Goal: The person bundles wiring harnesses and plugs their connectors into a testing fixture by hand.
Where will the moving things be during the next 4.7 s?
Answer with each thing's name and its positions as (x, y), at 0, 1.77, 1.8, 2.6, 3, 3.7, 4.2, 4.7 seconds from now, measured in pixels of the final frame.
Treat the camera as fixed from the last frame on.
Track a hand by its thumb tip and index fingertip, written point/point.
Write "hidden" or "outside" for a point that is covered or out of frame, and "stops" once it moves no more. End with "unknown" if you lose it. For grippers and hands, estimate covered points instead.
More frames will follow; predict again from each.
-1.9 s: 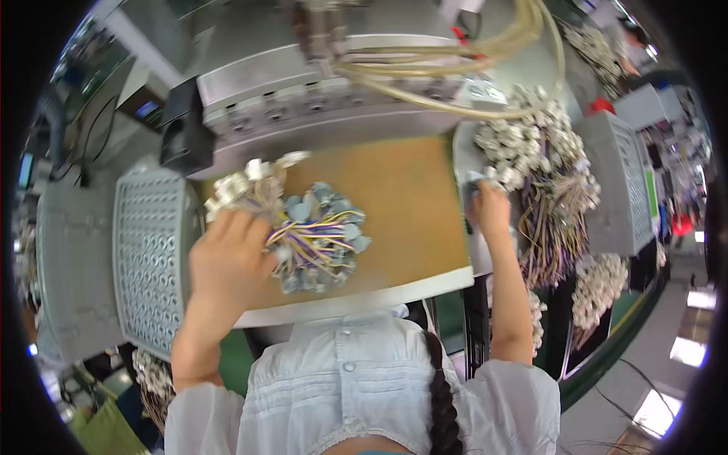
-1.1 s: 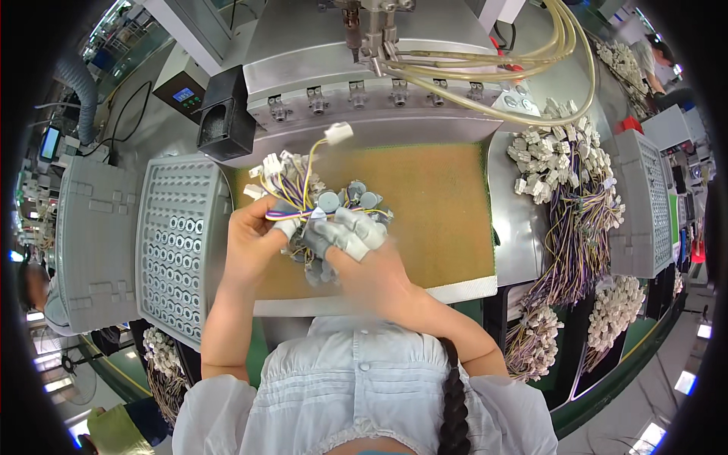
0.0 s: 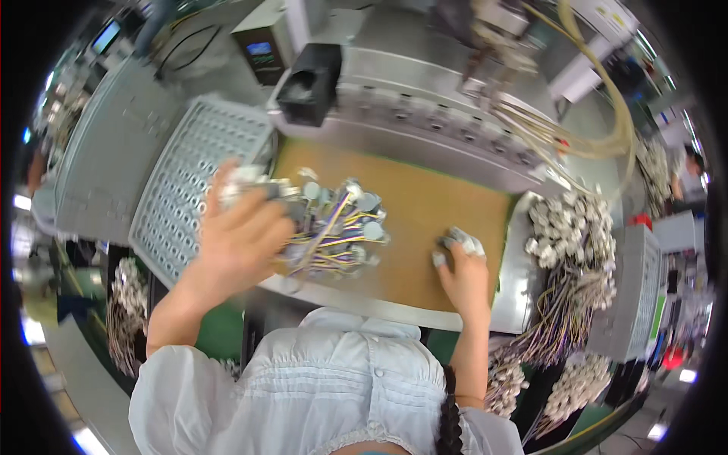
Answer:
bundle of wire harnesses with round motors: (307, 225) (213, 377) stops
single wire harness with round motor: hidden (208, 341) (203, 347) (248, 324) hidden hidden hidden hidden
bundle of purple and yellow wire harnesses: (592, 281) (592, 281) (592, 281) (592, 281) (592, 281) (592, 281) (600, 283) (492, 264)
left hand: (269, 231)/(266, 224) (202, 341)/(203, 335) (194, 347)/(195, 341) (227, 316)/(232, 310) (233, 284)/(237, 276) (301, 276)/(294, 234) (298, 229)/(299, 202) (376, 248)/(403, 209)
right hand: (439, 254)/(447, 241) (457, 239)/(464, 229) (458, 239)/(466, 229) (460, 237)/(466, 225) (453, 245)/(459, 231) (564, 278)/(573, 266) (608, 265)/(616, 272) (482, 268)/(477, 246)

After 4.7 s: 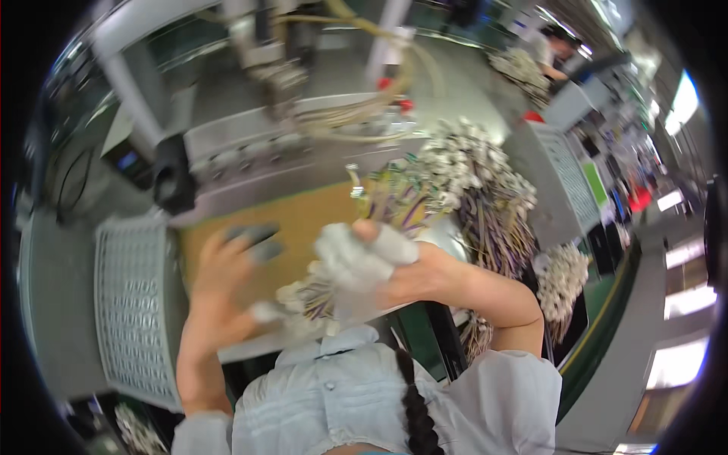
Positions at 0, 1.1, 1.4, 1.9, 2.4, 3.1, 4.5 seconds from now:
bundle of purple and yellow wire harnesses: (358, 250) (197, 258) (200, 265) (220, 274) (226, 277) (226, 277) (274, 270)
white bundle wrapper: hidden (238, 242) (243, 250) (258, 256) (416, 226) (401, 208) hidden
left hand: (269, 291)/(267, 252) (204, 237)/(203, 230) (204, 249)/(204, 235) (226, 269)/(238, 234) (196, 281)/(204, 259) (199, 267)/(203, 259) (238, 309)/(212, 273)
right hand: (352, 258)/(330, 246) (273, 268)/(274, 241) (286, 259)/(276, 222) (274, 268)/(266, 222) (427, 233)/(431, 220) (400, 234)/(402, 211) (312, 245)/(304, 201)

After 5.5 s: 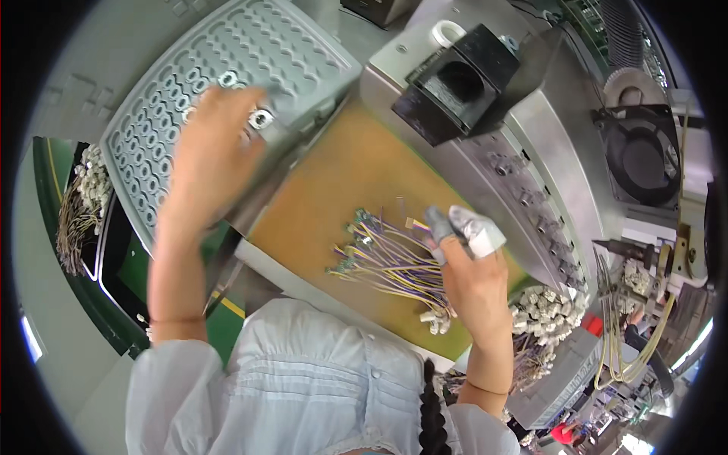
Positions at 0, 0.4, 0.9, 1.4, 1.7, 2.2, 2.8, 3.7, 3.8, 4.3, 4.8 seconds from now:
purple and yellow wire harness: (421, 230) (487, 235) (476, 266) (483, 275) (490, 281) (498, 296) (528, 261) (537, 267) stops
purple and yellow wire harness: hidden hidden hidden hidden hidden hidden hidden (432, 252) (442, 255) (484, 275) (497, 275)
small round metal motor: hidden (205, 73) (447, 261) (450, 278) (458, 289) (478, 284) (550, 241) (558, 240) stops
left hand: (246, 132)/(251, 99) (196, 76)/(196, 47) (413, 268)/(435, 240) (408, 274)/(438, 260) (414, 279)/(445, 269) (430, 267)/(457, 253) (360, 298)/(387, 293) (384, 246)/(402, 215) (400, 258)/(413, 224) (240, 118)/(249, 93) (356, 204)/(380, 162)
right hand: (445, 239)/(437, 215) (485, 243)/(482, 227) (441, 283)/(444, 276) (446, 294)/(446, 294) (455, 303)/(455, 299) (464, 288)/(452, 275) (553, 251)/(529, 235) (437, 267)/(445, 265) (443, 268)/(453, 265) (477, 282)/(479, 274) (475, 276)/(476, 271)

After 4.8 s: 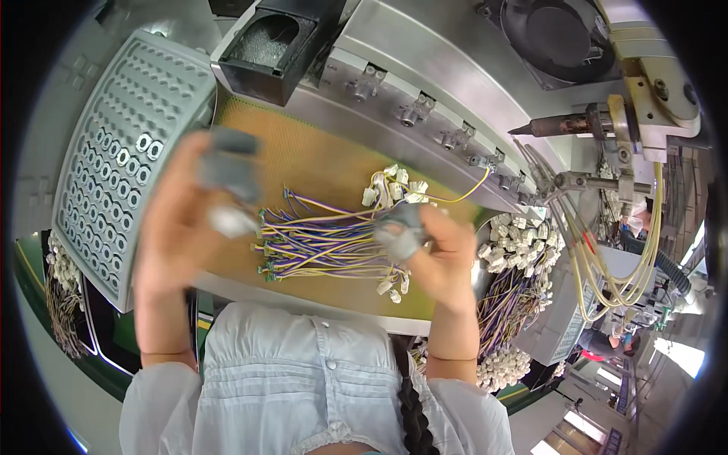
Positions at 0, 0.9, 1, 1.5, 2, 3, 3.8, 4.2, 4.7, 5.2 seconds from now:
purple and yellow wire harness: (392, 222) (400, 248) (396, 244) (446, 230) (458, 216) (469, 212) stops
purple and yellow wire harness: hidden hidden hidden hidden (331, 212) (374, 187) (394, 223) (387, 228) (385, 234) (457, 237)
small round metal motor: (233, 196) (391, 247) (397, 247) (508, 226) (500, 180) stops
small round metal motor: hidden hidden hidden hidden hidden (69, 182) (363, 234) (358, 234) (388, 227) (499, 232)
left hand: (230, 197)/(231, 150) (350, 238)/(369, 222) (362, 235)/(379, 214) (313, 222)/(329, 205) (292, 217)/(321, 189) (66, 185)/(63, 173) (353, 252)/(366, 216) (334, 239)/(354, 207) (353, 212)/(371, 193) (272, 211)/(286, 191)
right hand: (387, 230)/(390, 225) (390, 251)/(382, 244) (393, 259)/(382, 241) (520, 224)/(487, 206) (502, 199)/(486, 184) (399, 204)/(395, 177) (382, 255)/(387, 246) (380, 255)/(387, 246) (389, 259)/(373, 221) (531, 244)/(502, 220)

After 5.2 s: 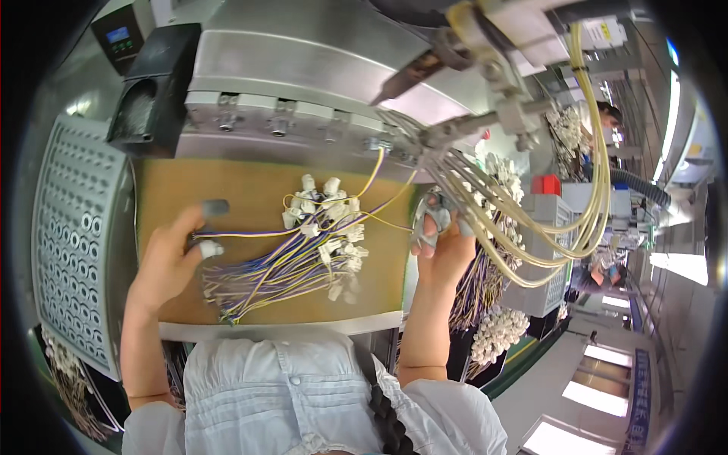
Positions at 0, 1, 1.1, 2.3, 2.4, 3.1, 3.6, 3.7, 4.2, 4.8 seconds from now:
purple and yellow wire harness: (392, 225) (399, 206) stops
purple and yellow wire harness: (256, 234) (243, 242) (244, 243) (224, 282) (226, 284) (237, 276) (233, 264) (245, 237) (223, 175) (223, 175)
purple and yellow wire harness: hidden hidden hidden hidden hidden hidden hidden hidden (229, 262) (263, 243)
small round metal motor: (435, 208) (467, 170) (467, 170) hidden hidden hidden hidden hidden hidden hidden
small round metal motor: hidden hidden hidden (186, 259) (190, 261) (211, 258) (225, 199) (241, 177) (227, 118) (227, 118)
left hand: (208, 247)/(214, 225) (194, 259)/(195, 238) (193, 262)/(195, 239) (196, 275)/(182, 235) (197, 277)/(184, 237) (193, 264)/(197, 244) (183, 289)/(181, 267) (182, 289)/(183, 271) (198, 271)/(199, 262) (63, 238)/(58, 219)
right hand: (473, 212)/(435, 196) (466, 195)/(470, 177) (447, 209)/(449, 193) (228, 267)/(227, 257) (231, 270)/(231, 260) (241, 256)/(235, 256) (234, 203)/(232, 199) (245, 179)/(235, 183) (236, 174)/(231, 154) (239, 254)/(246, 245)

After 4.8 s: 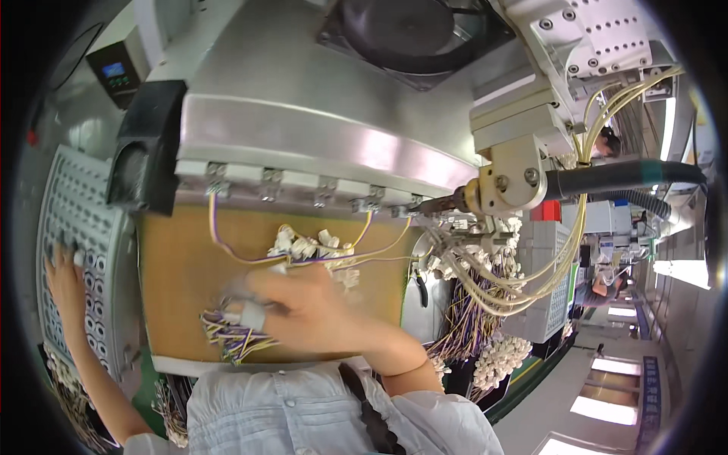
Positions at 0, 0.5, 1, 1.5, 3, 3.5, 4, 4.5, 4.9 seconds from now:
purple and yellow wire harness: (262, 301) (272, 287) (261, 287) (260, 285) (258, 243) stops
purple and yellow wire harness: hidden hidden hidden hidden (188, 292) (200, 304) (268, 274) (273, 303) (274, 304)
small round metal motor: hidden (76, 264) (221, 287) (229, 299) (263, 198) (270, 192) stops
small round metal motor: hidden hidden hidden hidden hidden hidden (62, 257) (250, 306) (254, 308)
left hand: (68, 264)/(63, 246) (74, 269)/(59, 250) (227, 300)/(219, 261) (232, 307)/(234, 282) (175, 317)/(166, 299) (167, 304)/(148, 270) (59, 260)/(47, 241) (241, 323)/(237, 290) (235, 314)/(247, 293)
right hand: (240, 310)/(246, 301) (245, 300)/(251, 287) (256, 303)/(261, 291) (269, 305)/(273, 301) (286, 227)/(278, 207) (225, 308)/(198, 287) (281, 269)/(262, 256) (270, 325)/(274, 314) (276, 316)/(280, 309)

